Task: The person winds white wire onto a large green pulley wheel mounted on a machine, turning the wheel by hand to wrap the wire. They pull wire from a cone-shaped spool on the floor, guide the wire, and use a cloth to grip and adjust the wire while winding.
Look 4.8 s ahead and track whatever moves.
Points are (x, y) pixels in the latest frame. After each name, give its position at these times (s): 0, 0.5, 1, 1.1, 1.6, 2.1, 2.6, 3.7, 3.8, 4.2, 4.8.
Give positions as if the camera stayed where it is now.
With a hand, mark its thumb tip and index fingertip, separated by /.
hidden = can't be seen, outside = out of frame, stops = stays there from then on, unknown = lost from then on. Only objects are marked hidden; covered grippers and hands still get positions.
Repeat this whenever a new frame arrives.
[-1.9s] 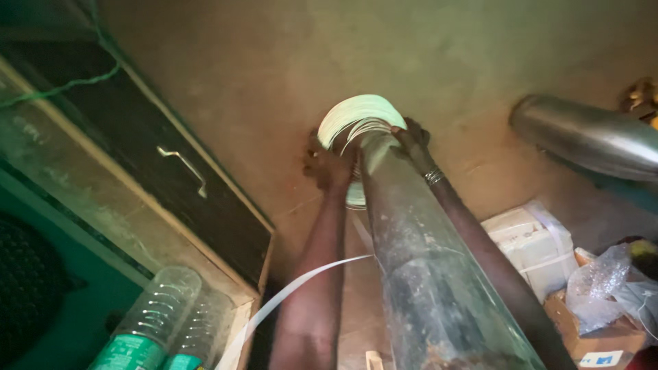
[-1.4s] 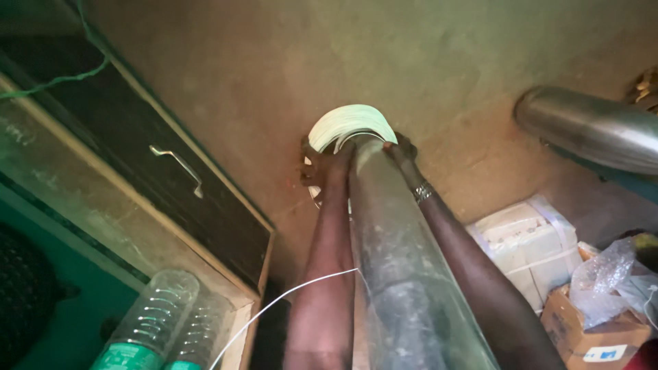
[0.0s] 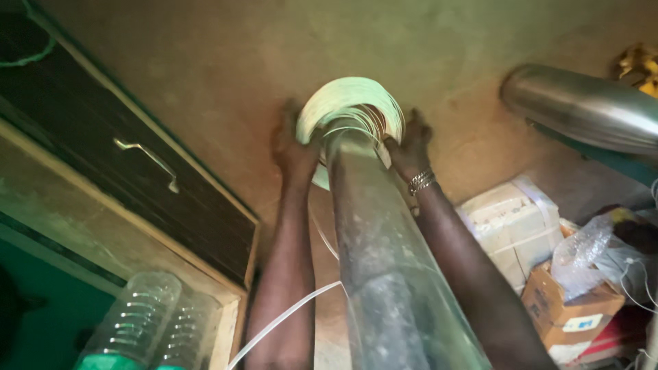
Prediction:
loose length of white wire: (283, 317) (251, 320) outside outside outside hidden hidden hidden hidden outside hidden
left hand: (325, 121)/(290, 86) (299, 200)/(292, 184) (304, 206)/(306, 186) (299, 211)/(303, 189) outside unknown
right hand: (383, 130)/(407, 96) (408, 208)/(408, 203) (357, 152)/(359, 153) (374, 186)/(372, 191) (437, 360)/(428, 352) outside unknown

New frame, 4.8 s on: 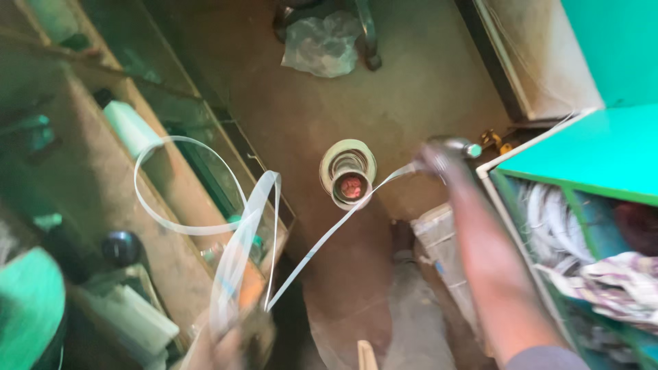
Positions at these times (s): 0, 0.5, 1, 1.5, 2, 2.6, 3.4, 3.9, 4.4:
loose length of white wire: (257, 231) (296, 267) (333, 321) outside (357, 304) (329, 196) (292, 238) stops
brown cloth: hidden outside outside outside outside outside outside outside (263, 319)
left hand: (203, 326)/(219, 315) (296, 314)/(309, 309) outside outside (375, 345)/(387, 331) (360, 355)/(348, 326) outside unknown
right hand: (418, 154)/(413, 150) (355, 311)/(350, 303) (408, 159)/(412, 163) (347, 235)/(344, 229) (439, 263)/(432, 258) (346, 163)/(344, 166) (340, 266)/(329, 256) outside (303, 261)/(302, 248)

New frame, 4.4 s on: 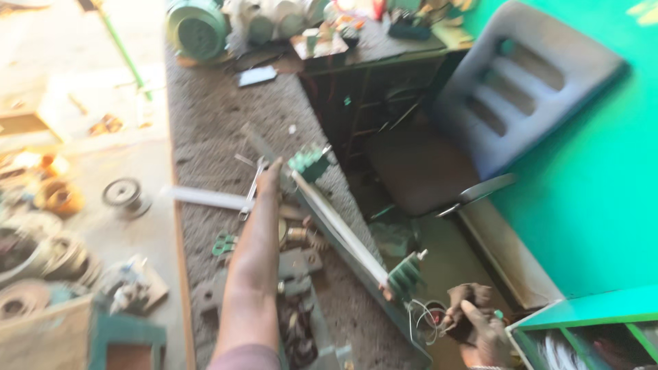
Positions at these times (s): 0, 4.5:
loose length of white wire: (424, 321) (458, 330)
winding bar with green pulley wheels: (337, 228) (630, 365)
brown cloth: (466, 308) (411, 316)
left hand: (282, 151)/(282, 160) (413, 124)/(396, 126)
right hand: (464, 302)/(460, 298) (401, 301)/(398, 301)

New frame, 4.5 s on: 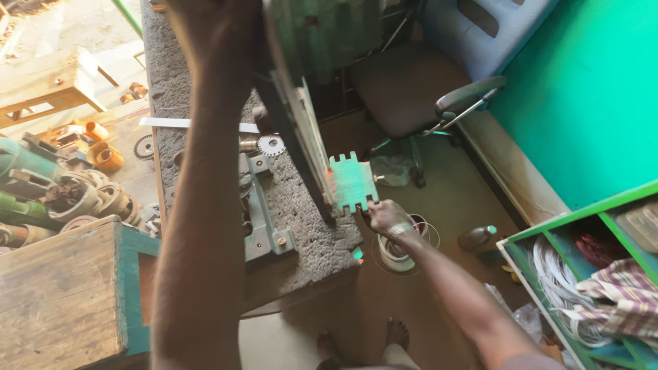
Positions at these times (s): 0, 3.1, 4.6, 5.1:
loose length of white wire: (422, 231) (480, 184) (412, 230) (380, 254)
winding bar with green pulley wheels: (308, 118) (373, 104) hidden (349, 104)
brown cloth: (370, 218) hidden (373, 263) (420, 288)
right hand: (365, 208)/(365, 209) outside (367, 256)/(369, 255) (407, 290)/(417, 281)

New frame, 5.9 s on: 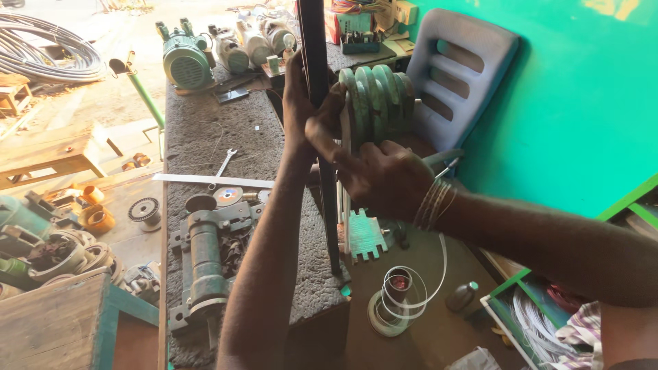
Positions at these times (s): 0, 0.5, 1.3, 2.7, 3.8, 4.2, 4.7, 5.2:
loose length of white wire: (432, 288) (385, 288) (396, 277) (373, 185) (375, 219) (364, 221) (380, 217) (365, 208)
winding bar with green pulley wheels: (337, 159) (342, 148) (334, 155) (331, 156) (324, 154) (323, 147) (327, 150) (332, 152)
brown cloth: hidden hidden hidden (404, 195) (467, 247) (423, 242) (426, 191) (355, 195)
left hand: (340, 85)/(314, 52) (324, 110)/(313, 52) (324, 178)/(307, 109) (345, 172)/(321, 125) (339, 164)/(308, 123) (338, 168)/(310, 118) (341, 169)/(310, 125) (346, 164)/(322, 123)
right hand: (340, 169)/(347, 152) (312, 167)/(324, 107) (313, 162)/(318, 156) (394, 166)/(396, 167) (479, 233)/(461, 230) (430, 242)/(416, 231) (418, 176)/(407, 175) (376, 173)/(364, 173)

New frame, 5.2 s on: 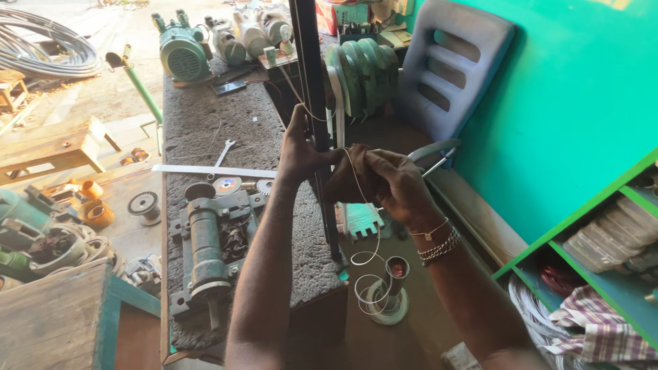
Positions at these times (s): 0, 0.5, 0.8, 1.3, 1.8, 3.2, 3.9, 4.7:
loose length of white wire: (362, 193) (381, 223) (429, 207) (445, 147) (385, 211) (349, 265) (387, 194) (375, 228)
winding bar with green pulley wheels: (329, 139) (329, 140) (333, 148) (343, 153) (325, 151) (316, 143) (316, 150) (334, 136)
brown cloth: (352, 180) (363, 192) (373, 169) (356, 8) (350, 175) (364, 295) (385, 284) (425, 263)
left hand: (343, 151)/(319, 110) (345, 153)/(318, 110) (348, 164)/(318, 113) (351, 176)/(329, 126) (323, 169)/(307, 123) (305, 133)/(294, 113) (312, 145)/(299, 124) (330, 127)/(316, 108)
right hand: (373, 158)/(361, 158) (348, 175)/(347, 180) (368, 157)/(367, 154) (362, 15)/(362, 12) (334, 175)/(333, 167) (373, 296)/(374, 297) (317, 122)/(322, 125) (422, 233)/(421, 228)

